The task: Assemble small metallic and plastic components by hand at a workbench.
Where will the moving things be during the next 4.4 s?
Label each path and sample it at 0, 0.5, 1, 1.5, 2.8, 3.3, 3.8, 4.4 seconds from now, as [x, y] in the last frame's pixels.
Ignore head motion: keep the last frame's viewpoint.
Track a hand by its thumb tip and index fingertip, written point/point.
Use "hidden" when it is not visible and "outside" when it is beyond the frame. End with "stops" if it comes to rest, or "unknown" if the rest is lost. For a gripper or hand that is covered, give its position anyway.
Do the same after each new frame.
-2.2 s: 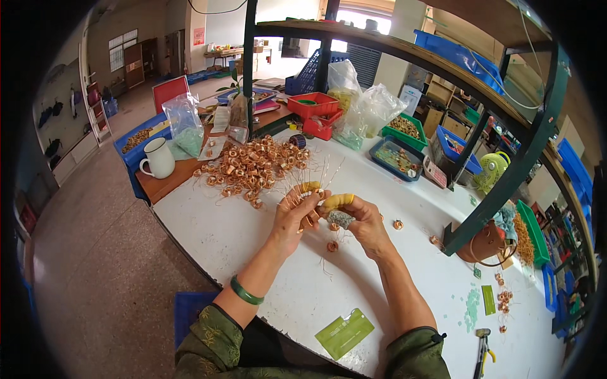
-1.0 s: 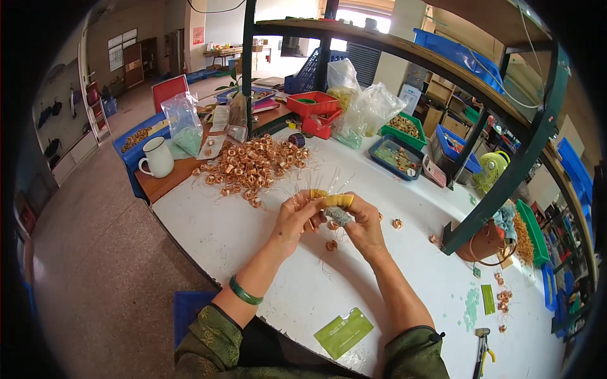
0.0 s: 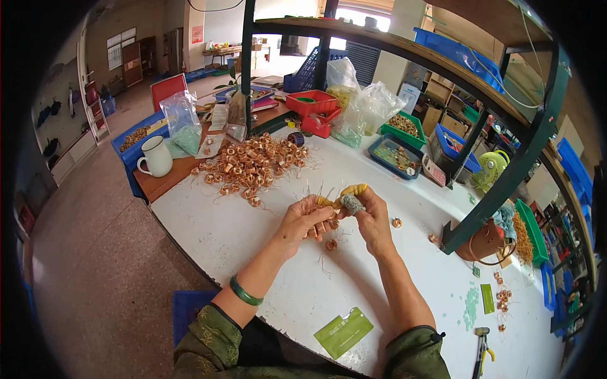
bunch of copper wire coils: [321, 220] [316, 213] [319, 214] [325, 222] [319, 218] [323, 222] [307, 216] [303, 215]
small copper wire coil: [331, 244] [331, 244] [331, 244] [331, 244] [331, 244] [331, 244] [331, 244] [348, 206]
small copper wire coil: [334, 224] [334, 224] [334, 224] [334, 224] [334, 224] [334, 224] [334, 224] [363, 213]
left hand: [330, 209]/[330, 207] [328, 206]/[326, 202] [332, 208]/[330, 202] [335, 214]/[335, 210] [331, 212]/[331, 207] [337, 218]/[337, 208] [321, 201]/[319, 203] [311, 199]/[311, 200]
right hand: [352, 209]/[342, 194] [356, 210]/[346, 190] [359, 205]/[353, 186] [357, 206]/[348, 190] [349, 213]/[342, 196] [349, 212]/[338, 195] [352, 220]/[341, 209] [365, 216]/[358, 207]

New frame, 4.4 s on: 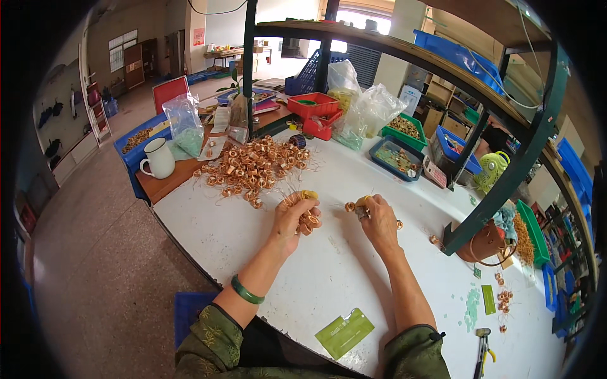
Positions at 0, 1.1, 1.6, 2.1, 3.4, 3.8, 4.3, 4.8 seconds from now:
bunch of copper wire coils: [305, 216] [318, 222] [318, 223] [318, 225] stops
small copper wire coil: [350, 207] [333, 205] hidden hidden hidden hidden hidden hidden
small copper wire coil: [364, 214] hidden [298, 202] stops
left hand: [313, 200]/[313, 201] [332, 211]/[331, 209] [334, 219]/[329, 215] [328, 208]/[328, 210] [334, 211]/[335, 210] [334, 211]/[335, 213] [335, 212]/[337, 216] [336, 214]/[338, 219]
right hand: [366, 217]/[359, 208] [359, 207]/[350, 189] [349, 215]/[338, 202] [344, 212]/[337, 201] [346, 210]/[340, 197] [349, 215]/[344, 201] [355, 215]/[344, 196] [356, 212]/[345, 203]

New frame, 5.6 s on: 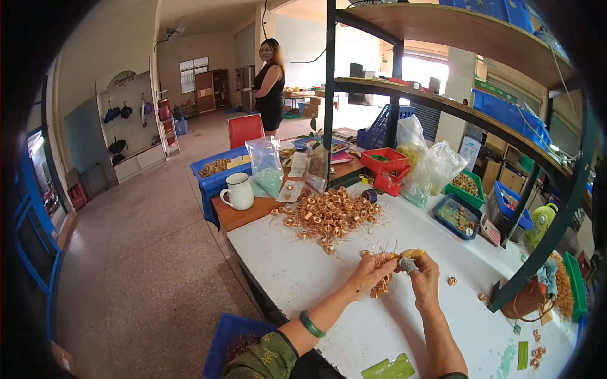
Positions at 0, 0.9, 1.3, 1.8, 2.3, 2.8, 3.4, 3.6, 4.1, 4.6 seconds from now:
bunch of copper wire coils: [381, 277] [381, 277] [377, 275] [371, 265] [384, 279] [384, 275] [383, 273] [382, 276] stops
left hand: [395, 262]/[398, 266] [397, 264]/[398, 266] [393, 261]/[394, 263] [382, 245]/[386, 248] [401, 268]/[402, 268] [397, 264]/[402, 260] [394, 258]/[398, 254] [397, 265]/[401, 258] [396, 269]/[402, 263] [396, 268]/[402, 262]
right hand: [406, 269]/[401, 258] [416, 265]/[412, 249] [415, 261]/[413, 245] [408, 272]/[399, 252] [416, 262]/[412, 248] [421, 258]/[416, 245] [410, 263]/[409, 250] [416, 266]/[412, 254] [415, 264]/[413, 252] [420, 265]/[415, 249]

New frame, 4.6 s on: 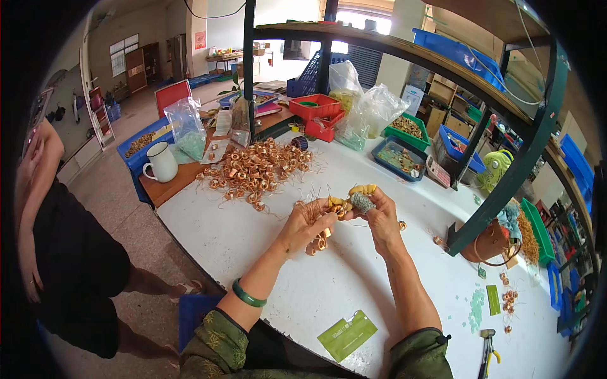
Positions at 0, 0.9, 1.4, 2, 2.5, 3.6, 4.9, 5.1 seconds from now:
right hand: [360, 212]/[351, 195] [360, 211]/[347, 201] [363, 206]/[353, 190] [373, 205]/[358, 191] [355, 208]/[348, 197] [370, 197]/[366, 181] [366, 212]/[354, 191] [371, 207]/[358, 183]

